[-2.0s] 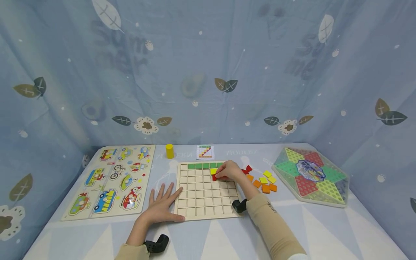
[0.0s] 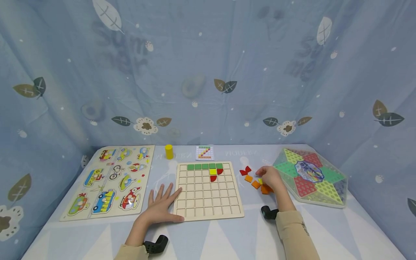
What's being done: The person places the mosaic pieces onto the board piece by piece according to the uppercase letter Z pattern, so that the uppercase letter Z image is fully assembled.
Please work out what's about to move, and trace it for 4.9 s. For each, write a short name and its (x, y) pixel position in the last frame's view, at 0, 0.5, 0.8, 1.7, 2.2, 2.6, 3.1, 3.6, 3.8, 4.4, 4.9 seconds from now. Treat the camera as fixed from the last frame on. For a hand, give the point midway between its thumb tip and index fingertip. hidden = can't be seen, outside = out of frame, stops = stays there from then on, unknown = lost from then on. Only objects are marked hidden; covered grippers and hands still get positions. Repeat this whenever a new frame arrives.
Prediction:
yellow square mosaic piece: (260, 181) (258, 182) (257, 180) (223, 171) (207, 176) stops
red quarter-circle mosaic piece: (243, 173) (243, 173) (243, 173) (243, 173) (243, 173) (243, 173) (243, 173) (243, 173) (243, 173) (242, 170) (223, 171)
right hand: (259, 179) (256, 182) (255, 181) (222, 168) (205, 174) (203, 178) (209, 173) (233, 170) (238, 172) (239, 172) (220, 173)

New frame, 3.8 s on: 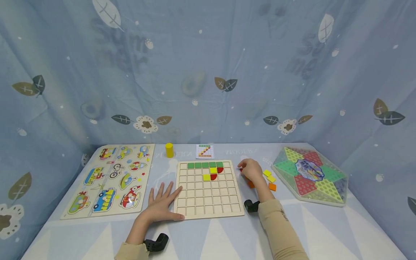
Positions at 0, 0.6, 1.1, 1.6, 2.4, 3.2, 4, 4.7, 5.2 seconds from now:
red quarter-circle mosaic piece: (241, 170) (242, 169) (224, 170) (209, 183) stops
yellow square mosaic piece: (267, 173) (267, 173) (267, 173) (267, 173) (267, 173) (267, 173) hidden hidden (234, 167)
right hand: (238, 170) (239, 171) (220, 172) (207, 182) (204, 184) (223, 172) (249, 171) (252, 169) (232, 167)

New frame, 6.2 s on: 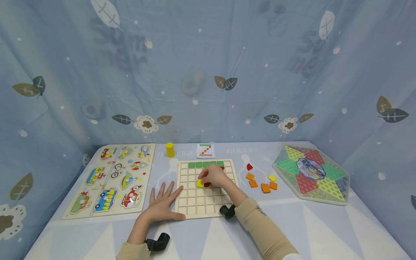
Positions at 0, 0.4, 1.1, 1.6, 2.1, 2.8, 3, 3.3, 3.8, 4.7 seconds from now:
red quarter-circle mosaic piece: (250, 167) (250, 167) hidden hidden (245, 165) (225, 166) (218, 171) (210, 180) (199, 192) (199, 192)
right hand: (198, 182) (199, 180) (227, 166) (242, 165) (243, 167) (220, 169) (214, 172) (205, 177) (199, 191) (199, 188)

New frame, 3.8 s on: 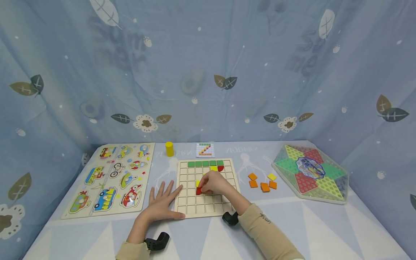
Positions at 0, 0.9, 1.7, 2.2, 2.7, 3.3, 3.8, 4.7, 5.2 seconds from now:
yellow square mosaic piece: (272, 176) (272, 176) hidden hidden hidden (259, 174) (238, 170) (191, 189) (191, 192)
right hand: (199, 190) (198, 187) (248, 172) (257, 176) (259, 177) (255, 177) (235, 168) (190, 188) (189, 192)

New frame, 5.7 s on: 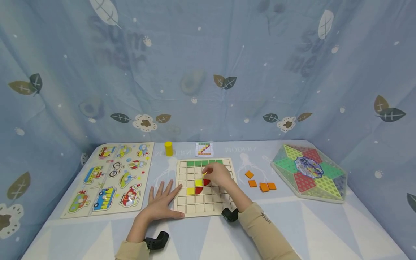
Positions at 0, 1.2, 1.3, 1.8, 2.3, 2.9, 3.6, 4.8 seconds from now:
orange square mosaic piece: (249, 174) (247, 174) (248, 174) (243, 169) (218, 173) (190, 197) stops
right hand: (201, 176) (246, 173) (246, 173) (239, 168) (215, 171) (188, 195) (189, 200) (242, 178)

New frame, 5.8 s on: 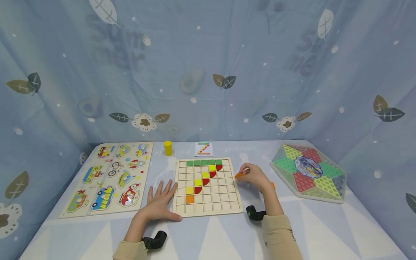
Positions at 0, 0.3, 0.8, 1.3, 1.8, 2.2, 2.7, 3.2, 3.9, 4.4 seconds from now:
orange square mosaic piece: (239, 176) (224, 173) (197, 198) stops
orange square mosaic piece: (263, 187) (263, 187) (263, 187) (263, 187) (263, 187) (263, 187) (263, 187) (263, 187) (260, 186) (244, 184)
right hand: (236, 177) (218, 175) (195, 196) (196, 197) (196, 198) (211, 190) (246, 186) (260, 192) (256, 191) (240, 187)

